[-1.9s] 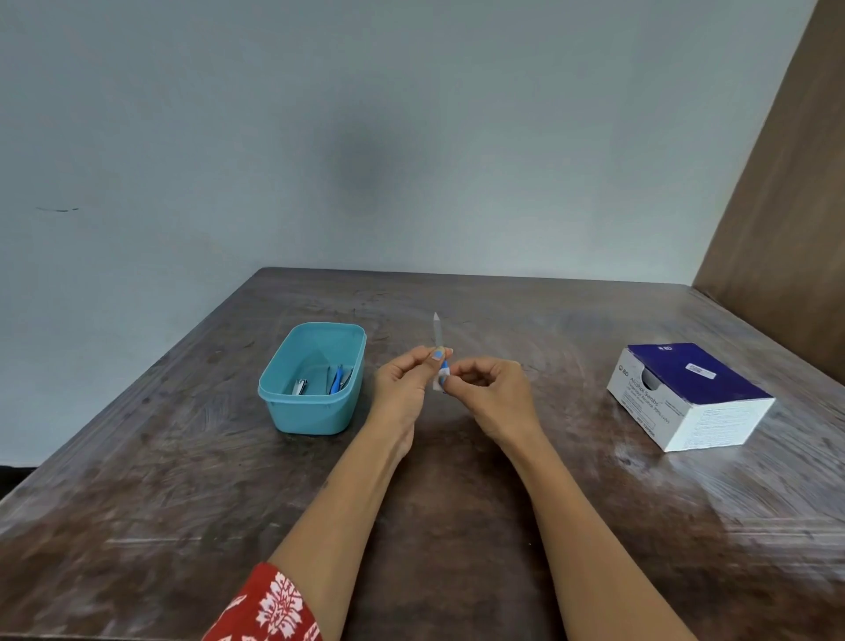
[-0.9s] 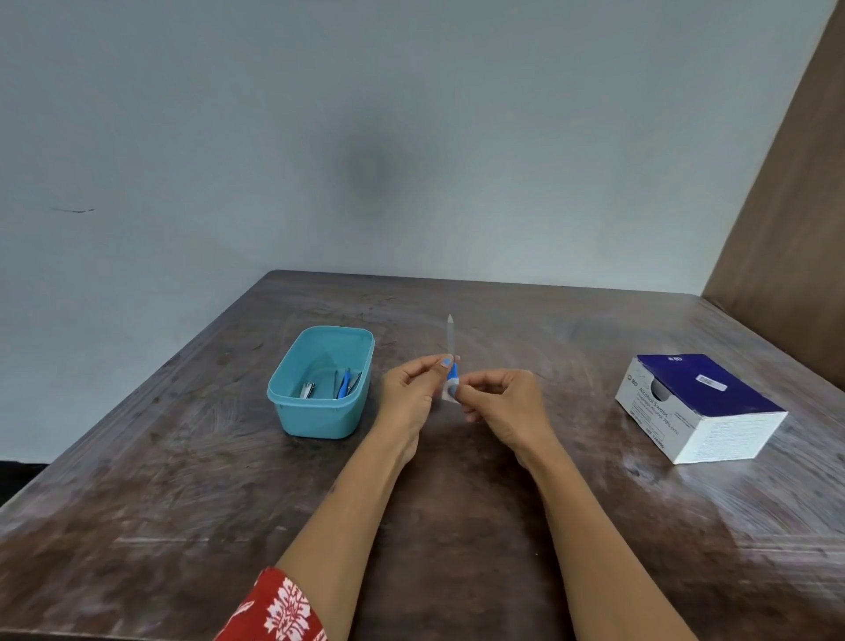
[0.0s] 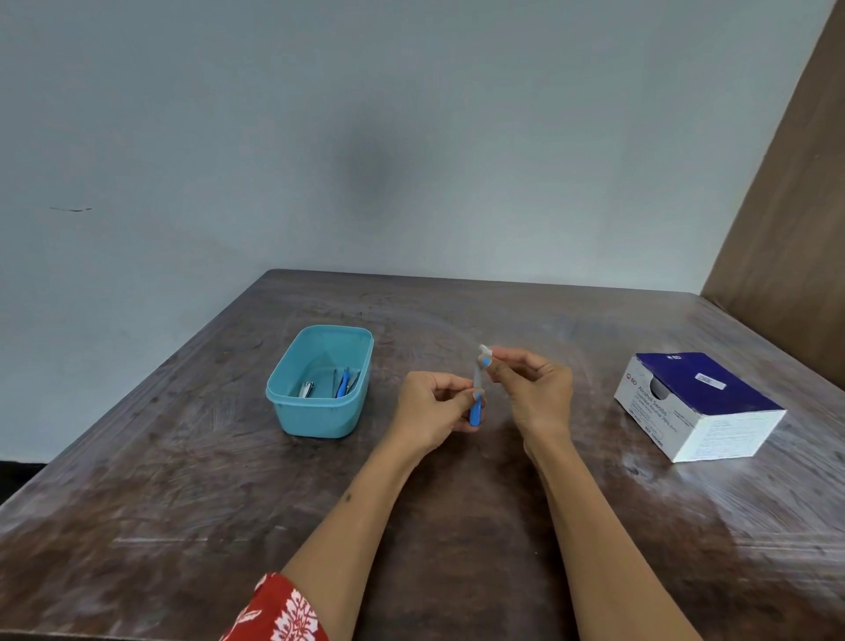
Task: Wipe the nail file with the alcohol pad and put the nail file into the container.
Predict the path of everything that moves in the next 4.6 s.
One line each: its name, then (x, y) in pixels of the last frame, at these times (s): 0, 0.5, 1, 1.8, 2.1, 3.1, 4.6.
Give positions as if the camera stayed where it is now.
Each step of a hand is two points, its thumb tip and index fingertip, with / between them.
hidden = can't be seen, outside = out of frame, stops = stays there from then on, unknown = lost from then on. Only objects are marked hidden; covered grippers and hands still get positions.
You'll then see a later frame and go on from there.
metal nail file with blue handle: (478, 390) (470, 384) (476, 391) (477, 389) (472, 388) (462, 370) (475, 383)
small white alcohol pad: (485, 353) (467, 364) (474, 358) (474, 355) (468, 358) (469, 359) (473, 373)
left hand: (476, 394)/(479, 388) (474, 403)/(475, 381) (476, 408)/(482, 394) (478, 409)/(487, 393) (475, 408)/(483, 390) (471, 395)/(460, 376) (471, 404)/(476, 387)
right hand: (483, 359)/(489, 348) (480, 371)/(470, 357) (484, 368)/(480, 354) (483, 365)/(480, 354) (476, 369)/(474, 360) (476, 366)/(472, 354) (474, 379)/(473, 373)

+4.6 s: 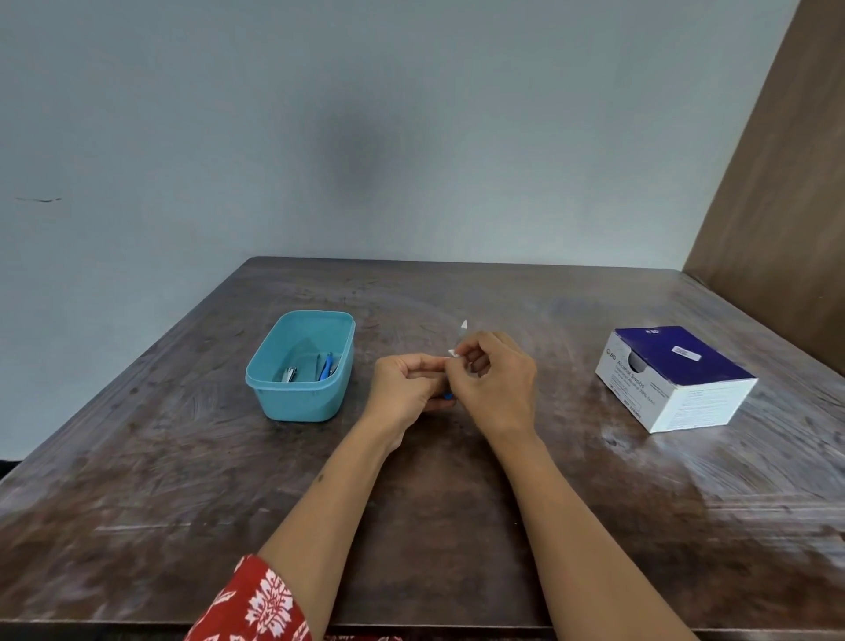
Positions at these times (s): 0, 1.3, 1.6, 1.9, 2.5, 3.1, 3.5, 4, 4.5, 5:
metal nail file with blue handle: (457, 362) hidden (456, 395) (459, 379) (459, 380) (450, 361) (457, 367) (454, 362) (451, 359) (463, 372)
small white alcohol pad: (454, 353) (447, 354) (455, 352) (460, 342) (460, 341) (452, 353) (468, 342) (464, 348) (463, 348) (473, 335)
left hand: (454, 383)/(458, 366) (451, 385)/(458, 368) (457, 392)/(463, 375) (462, 392)/(465, 378) (462, 396)/(463, 382) (452, 384)/(454, 369) (461, 388)/(461, 376) (457, 381)/(458, 370) (456, 379)/(457, 366) (465, 392)/(465, 378)
right hand: (456, 359)/(455, 353) (452, 358)/(450, 351) (460, 356)/(457, 350) (469, 351)/(463, 341) (468, 349)/(462, 340) (454, 356)/(451, 354) (467, 352)/(465, 344) (465, 354)/(460, 348) (465, 354)/(461, 346) (476, 343)/(473, 334)

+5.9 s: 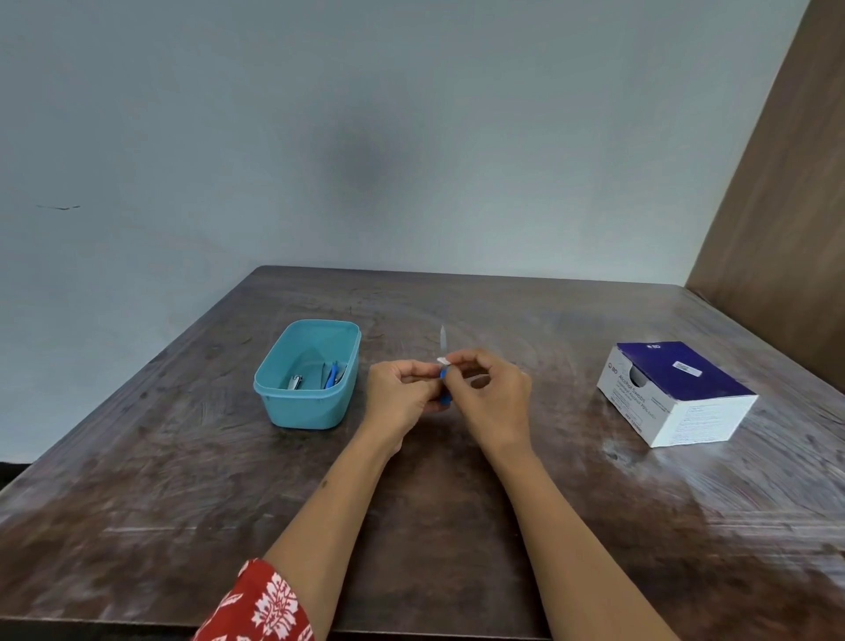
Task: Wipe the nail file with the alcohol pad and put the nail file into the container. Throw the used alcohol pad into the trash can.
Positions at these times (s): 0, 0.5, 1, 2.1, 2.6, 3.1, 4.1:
metal nail file with blue handle: (444, 369) (449, 366) (459, 386) (464, 387) (345, 296) hidden hidden
small white alcohol pad: (444, 361) (449, 366) (460, 351) (470, 351) (477, 353) (475, 355) outside
left hand: (445, 384)/(449, 368) (448, 390)/(454, 373) (462, 403)/(463, 392) (466, 411)/(467, 397) (351, 319)/(346, 302) (322, 368)/(306, 359) outside
right hand: (448, 366)/(443, 359) (449, 370)/(450, 367) (465, 362)/(466, 351) (475, 358)/(474, 350) (483, 348)/(481, 354) (479, 350)/(479, 356) outside

